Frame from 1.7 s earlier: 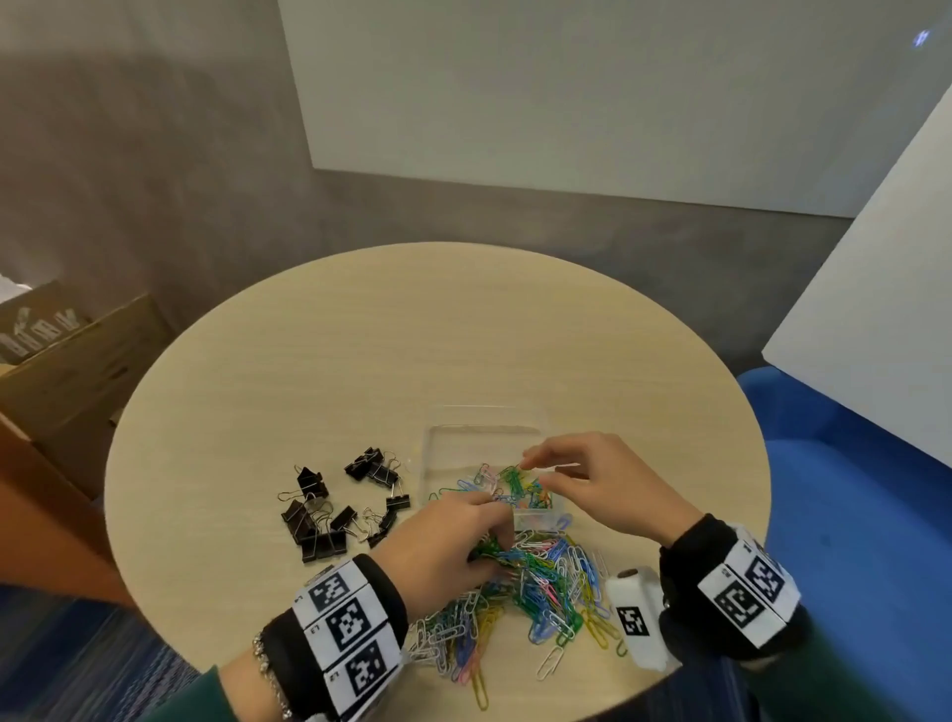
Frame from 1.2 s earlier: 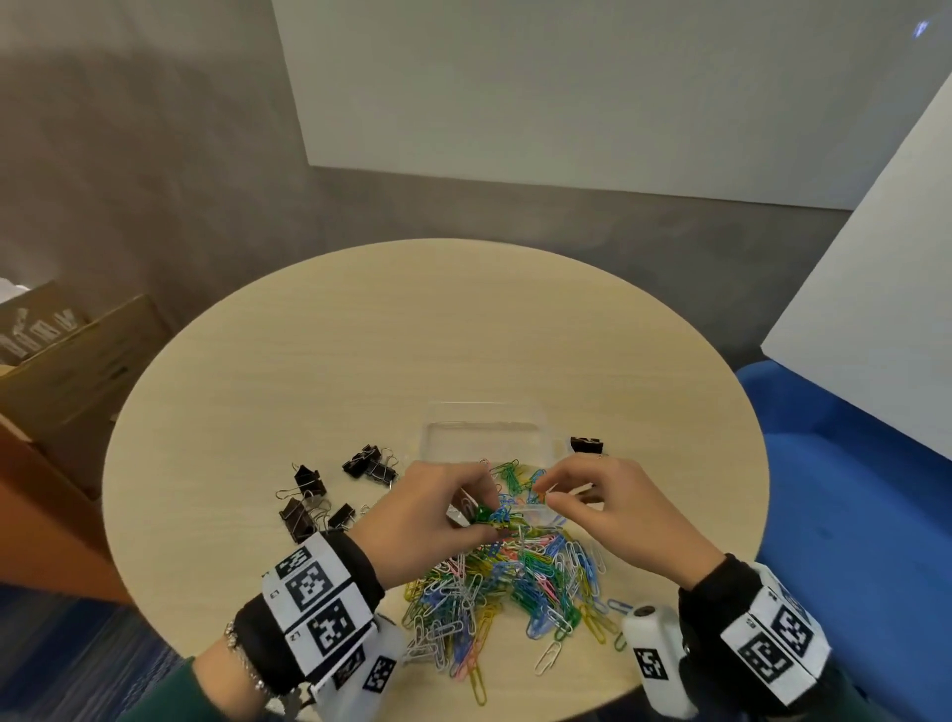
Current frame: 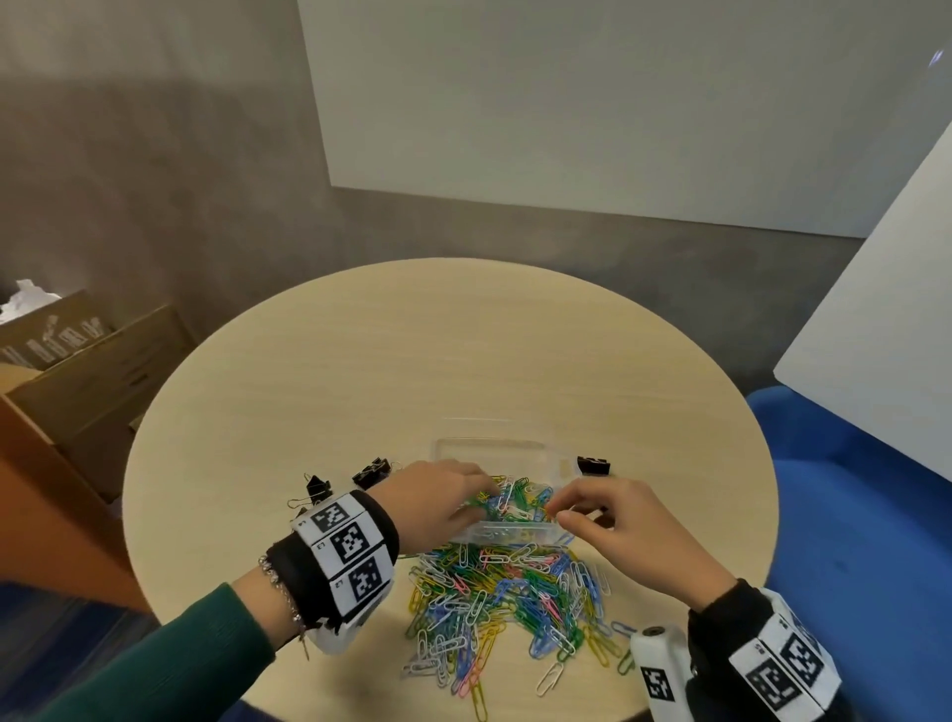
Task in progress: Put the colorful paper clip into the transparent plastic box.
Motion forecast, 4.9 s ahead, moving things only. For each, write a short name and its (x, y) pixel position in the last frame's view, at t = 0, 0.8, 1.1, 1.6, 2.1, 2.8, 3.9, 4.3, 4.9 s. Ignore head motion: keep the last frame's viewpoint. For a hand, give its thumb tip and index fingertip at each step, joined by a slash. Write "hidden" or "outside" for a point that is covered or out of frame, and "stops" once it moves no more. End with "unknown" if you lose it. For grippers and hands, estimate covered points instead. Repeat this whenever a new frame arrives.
pile of colorful paper clips: (503, 598) (498, 601) (508, 588) (538, 591) (525, 595) (499, 587) (503, 592) (499, 603) (496, 603)
left hand: (488, 507)/(501, 489) (453, 674)/(500, 556) (458, 605)/(491, 560) (473, 582)/(484, 567) (486, 567)/(488, 552) (479, 471)/(488, 466) (427, 584)/(443, 546) (449, 631)/(463, 588) (485, 641)/(492, 535)
right hand: (558, 512)/(544, 513) (531, 639)/(519, 540) (543, 564)/(527, 550) (547, 489)/(546, 485) (594, 539)/(602, 527) (587, 571)/(582, 560) (583, 552)/(563, 518) (565, 589)/(538, 556) (516, 614)/(493, 538)

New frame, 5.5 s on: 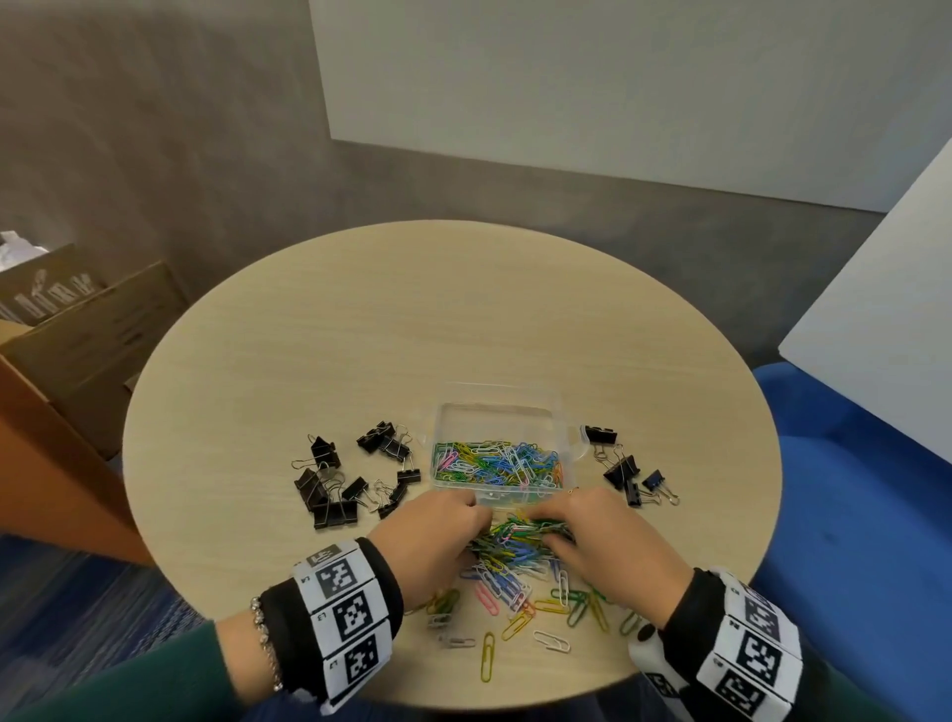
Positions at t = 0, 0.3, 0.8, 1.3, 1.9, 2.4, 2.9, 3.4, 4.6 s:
left hand: (473, 543)/(483, 518) (475, 529)/(483, 517) (482, 512)/(499, 500) (505, 446)/(506, 445) (507, 486)/(522, 472) (430, 640)/(399, 596) (436, 579)/(430, 513) (457, 582)/(469, 493) (524, 600)/(466, 584)
right hand: (536, 529)/(511, 509) (539, 499)/(524, 480) (550, 440)/(535, 420) (568, 479)/(556, 464) (606, 537)/(597, 509) (619, 623)/(637, 595) (621, 556)/(623, 509) (565, 574)/(561, 501) (542, 596)/(589, 585)

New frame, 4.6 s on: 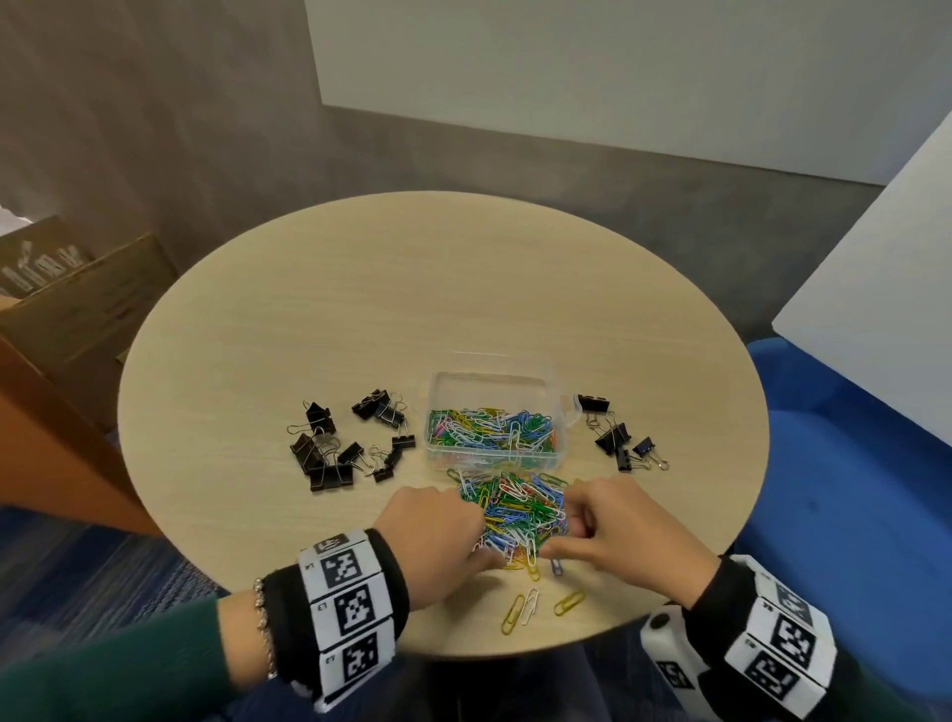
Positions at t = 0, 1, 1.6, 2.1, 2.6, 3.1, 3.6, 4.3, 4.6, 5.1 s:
pile of colorful paper clips: (515, 512) (522, 516) (518, 508) (509, 514) (498, 513) (495, 513) (495, 513) (513, 508) (517, 505) (509, 512)
left hand: (515, 556)/(460, 541) (504, 573)/(522, 471) (481, 483)/(492, 471) (494, 479)/(499, 463) (507, 401)/(506, 388) (486, 443)/(477, 438) (463, 458)/(463, 437) (487, 534)/(502, 477) (480, 503)/(485, 481) (474, 480)/(483, 477)
right hand: (532, 553)/(578, 542) (536, 548)/(523, 466) (557, 482)/(538, 466) (545, 424)/(530, 403) (553, 417)/(526, 399) (520, 454)/(506, 432) (587, 460)/(585, 444) (516, 524)/(504, 469) (544, 487)/(531, 476) (549, 459)/(549, 450)

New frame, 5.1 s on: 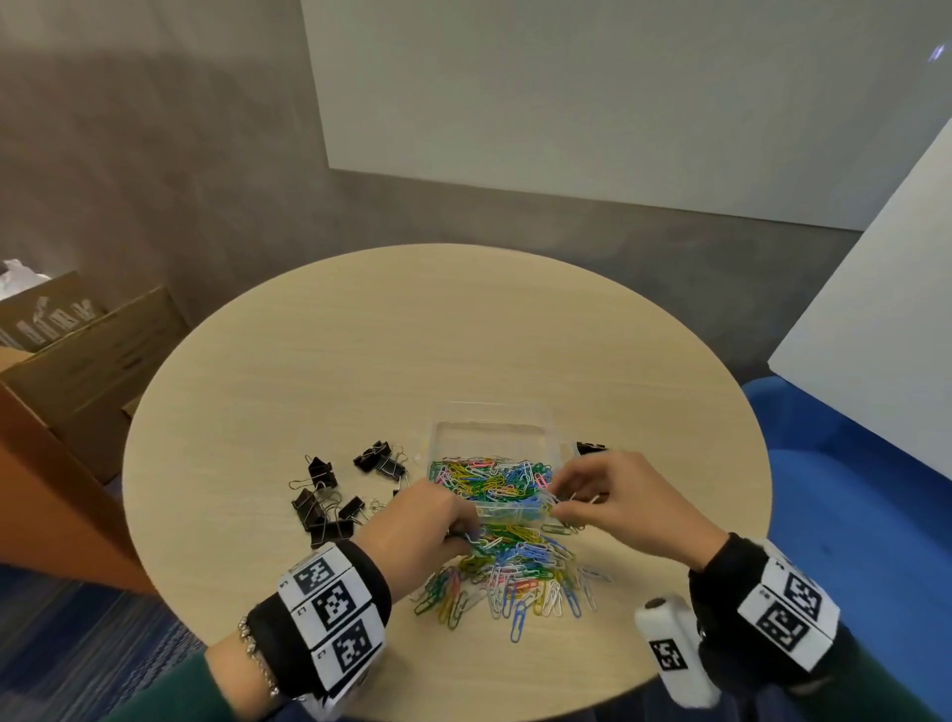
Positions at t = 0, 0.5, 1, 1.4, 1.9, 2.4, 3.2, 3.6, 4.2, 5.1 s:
left hand: (475, 535)/(484, 530) (479, 484)/(485, 480) (471, 489)/(500, 487) (483, 488)/(471, 497) (485, 550)/(489, 535) (490, 590)/(502, 532) (493, 593)/(509, 533) (473, 553)/(490, 540) (495, 515)/(502, 510) (491, 480)/(475, 486)
right hand: (549, 512)/(548, 502) (547, 465)/(531, 464) (558, 491)/(517, 497) (558, 486)/(528, 497) (542, 556)/(509, 526) (524, 578)/(483, 539) (530, 580)/(517, 541) (544, 535)/(536, 524) (544, 474)/(534, 467) (506, 500)/(512, 483)

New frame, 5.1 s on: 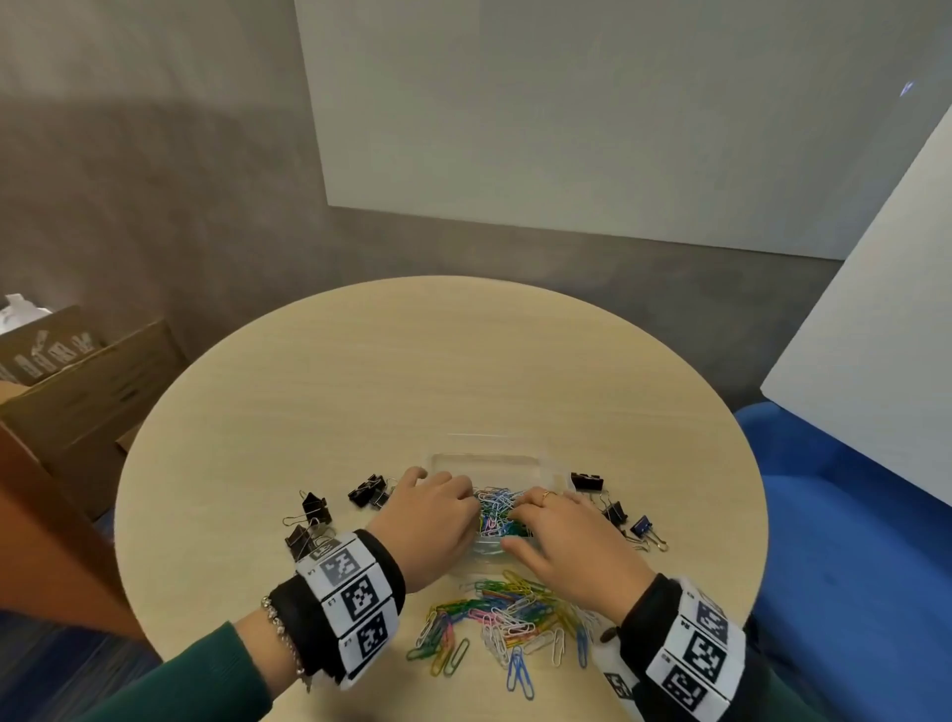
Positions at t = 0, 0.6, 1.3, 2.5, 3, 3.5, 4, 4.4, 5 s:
left hand: (484, 515)/(469, 520) (442, 569)/(448, 555) (505, 683)/(479, 565) (469, 579)/(480, 574) (484, 484)/(489, 476) (456, 653)/(484, 560) (474, 604)/(480, 576) (477, 594)/(475, 573) (488, 536)/(491, 495)
right hand: (500, 535)/(506, 516) (586, 587)/(584, 550) (519, 665)/(517, 552) (519, 493)/(514, 484) (520, 540)/(512, 544) (509, 656)/(510, 586) (543, 590)/(529, 591) (547, 516)/(542, 512) (533, 557)/(527, 553)

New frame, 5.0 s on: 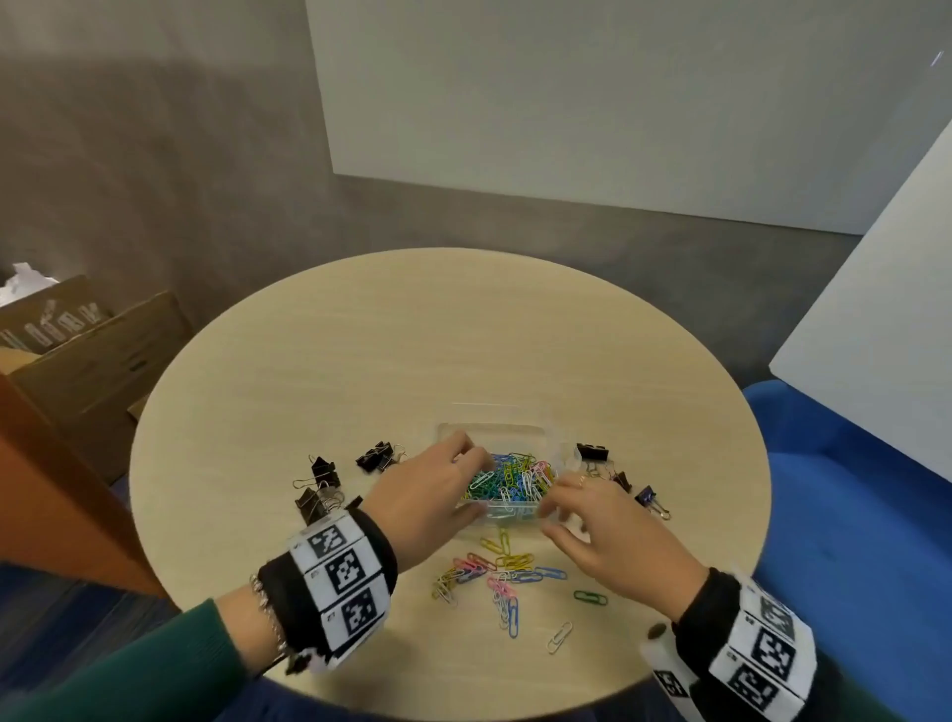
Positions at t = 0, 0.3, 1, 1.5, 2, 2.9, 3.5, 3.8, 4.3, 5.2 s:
pile of colorful paper clips: (500, 573) (500, 573) (514, 582) (511, 563) (509, 569) (506, 569) (505, 574) (496, 576) (494, 566) (507, 550)
left hand: (495, 500)/(497, 461) (438, 585)/(434, 560) (517, 626)/(521, 513) (485, 558)/(489, 547) (504, 494)/(512, 488) (518, 570)/(521, 539) (470, 484)/(500, 532) (452, 496)/(457, 523) (495, 588)/(482, 538) (486, 534)/(474, 547)
right hand: (539, 521)/(533, 518) (569, 603)/(588, 579) (516, 625)/(502, 518) (512, 568)/(506, 567) (526, 505)/(530, 506) (536, 583)/(529, 572) (492, 526)/(495, 531) (503, 531)/(509, 522) (526, 592)/(528, 589) (540, 545)/(532, 545)

